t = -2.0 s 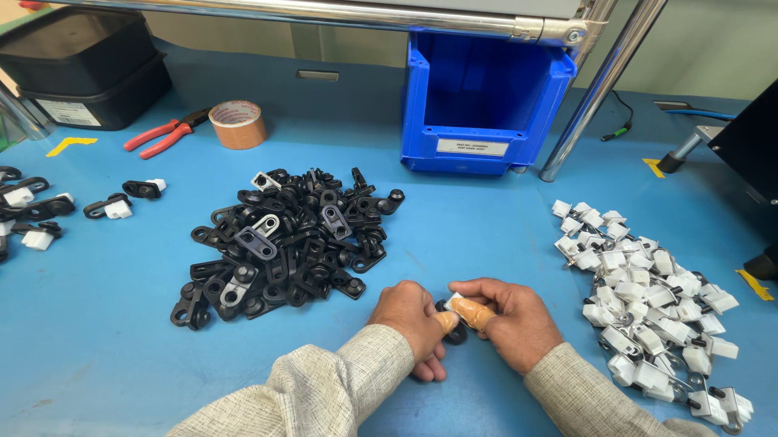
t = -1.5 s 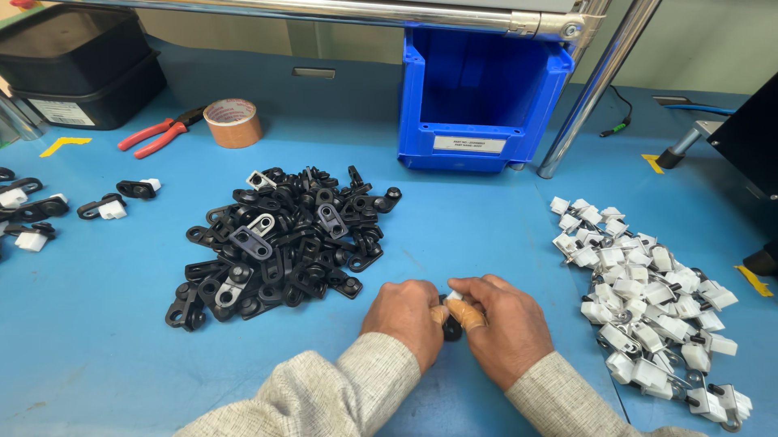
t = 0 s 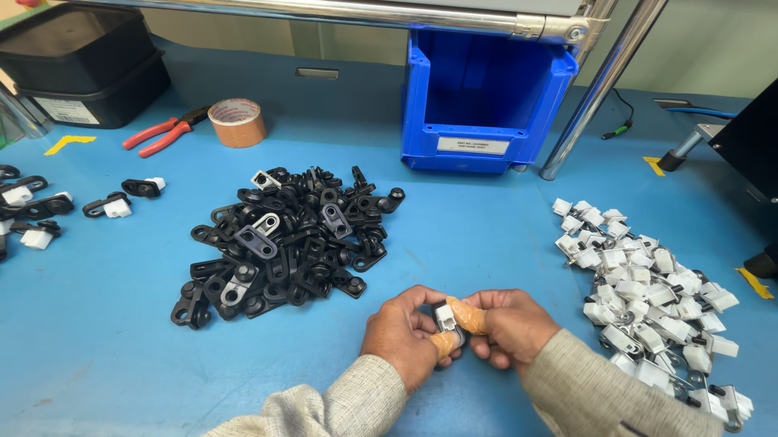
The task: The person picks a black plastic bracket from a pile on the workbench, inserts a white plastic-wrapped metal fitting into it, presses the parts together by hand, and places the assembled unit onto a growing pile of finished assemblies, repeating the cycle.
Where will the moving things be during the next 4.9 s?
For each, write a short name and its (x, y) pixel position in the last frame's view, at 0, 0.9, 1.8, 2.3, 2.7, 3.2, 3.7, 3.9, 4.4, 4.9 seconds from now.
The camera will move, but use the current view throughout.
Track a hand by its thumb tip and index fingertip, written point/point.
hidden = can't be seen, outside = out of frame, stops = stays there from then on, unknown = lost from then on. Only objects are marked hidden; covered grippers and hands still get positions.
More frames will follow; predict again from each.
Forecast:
black plastic bracket: (447, 328) (441, 307) (435, 316) (441, 313) (445, 315) (447, 306) (443, 296) (452, 290) (451, 287) (452, 294)
white plastic-wrapped metal fitting: (445, 317) (440, 309) (439, 319) (447, 318) (449, 322) (450, 310) (443, 300) (449, 299) stops
left hand: (456, 337)/(449, 305) (450, 327)/(443, 298) (457, 322)/(450, 307) (449, 316)/(451, 305) (453, 327)/(447, 315) (442, 309)/(450, 311) (430, 304)/(442, 309) (435, 298)/(452, 305) (441, 295)/(460, 303) (447, 301)/(461, 311)
right hand: (465, 317)/(459, 319) (471, 328)/(460, 323) (460, 311)/(458, 316) (466, 308)/(464, 307) (465, 307)/(463, 309) (463, 302)/(461, 313) (493, 262)/(488, 283) (463, 296)/(457, 305) (461, 297)/(457, 298) (468, 297)/(466, 305)

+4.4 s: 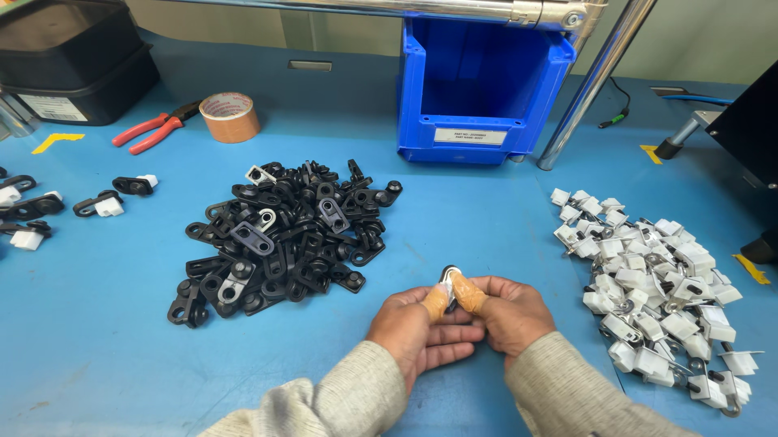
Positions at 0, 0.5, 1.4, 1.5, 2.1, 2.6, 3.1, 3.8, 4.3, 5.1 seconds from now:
black plastic bracket: (450, 279) (451, 286) (456, 299) (460, 296) (468, 295) (454, 286) (448, 278) (445, 281) (453, 288) (69, 202)
white plastic-wrapped metal fitting: (449, 286) (451, 289) (461, 302) (463, 299) (466, 297) (457, 289) (449, 282) (444, 280) (456, 289) (80, 199)
left hand: (440, 287)/(459, 295) (447, 294)/(461, 303) (469, 308)/(463, 312) (468, 307)/(462, 311) (465, 304)/(461, 307) (453, 296)/(458, 301) (452, 289)/(456, 295) (440, 279)/(447, 295) (456, 312)/(443, 280) (88, 219)/(51, 190)
right hand: (460, 289)/(456, 290) (467, 289)/(465, 297) (470, 279)/(469, 293) (482, 281)/(474, 289) (499, 291)/(475, 287) (480, 287)/(467, 277) (475, 290)/(463, 284) (484, 318)/(467, 292) (475, 298)/(470, 274) (443, 306)/(438, 299)

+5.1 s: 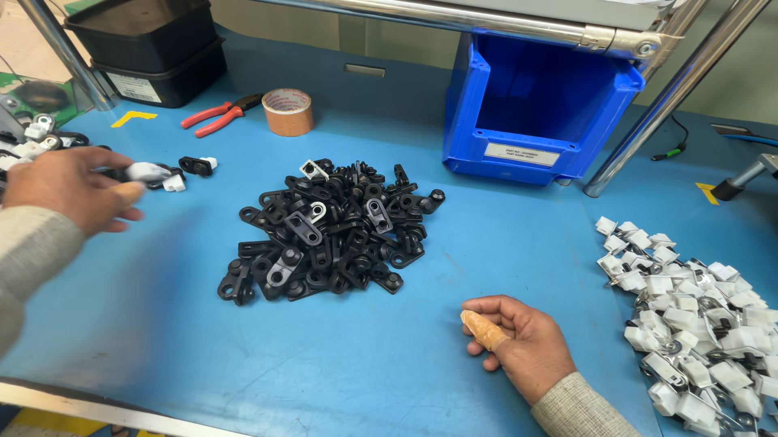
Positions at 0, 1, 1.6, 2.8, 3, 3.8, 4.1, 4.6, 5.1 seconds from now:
black plastic bracket: (387, 279) (451, 340) (441, 350) (483, 339) (479, 340) (470, 332) stops
white plastic-wrapped metal fitting: hidden hidden (618, 205) (493, 323) (486, 324) (473, 330) (471, 328) (474, 312) (471, 310)
left hand: (151, 192)/(123, 161) (451, 348)/(453, 315) (439, 361)/(436, 333) (470, 334)/(460, 331) (461, 341)/(449, 351) (449, 326)/(451, 342) (453, 318)/(450, 336) (451, 344)/(451, 341) (460, 319)/(454, 326)
right hand: (470, 320)/(464, 313) (577, 238)/(582, 226) (603, 214)/(623, 204) (496, 343)/(503, 308) (492, 345)/(496, 309) (478, 346)/(481, 319) (487, 345)/(479, 315) (484, 330)/(471, 293) (492, 330)/(468, 297)

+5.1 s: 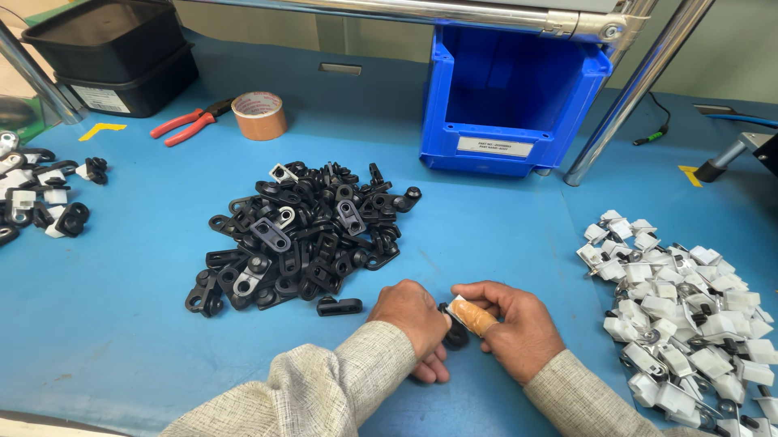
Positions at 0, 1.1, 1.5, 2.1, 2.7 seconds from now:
left hand: (443, 317)/(438, 324) (420, 307)/(428, 326) (433, 318)/(437, 306) (450, 326)/(442, 292) (467, 342)/(451, 300)
right hand: (479, 326)/(454, 293) (456, 314)/(449, 290) (457, 308)/(457, 284) (469, 311)/(458, 287) (471, 319)/(468, 296)

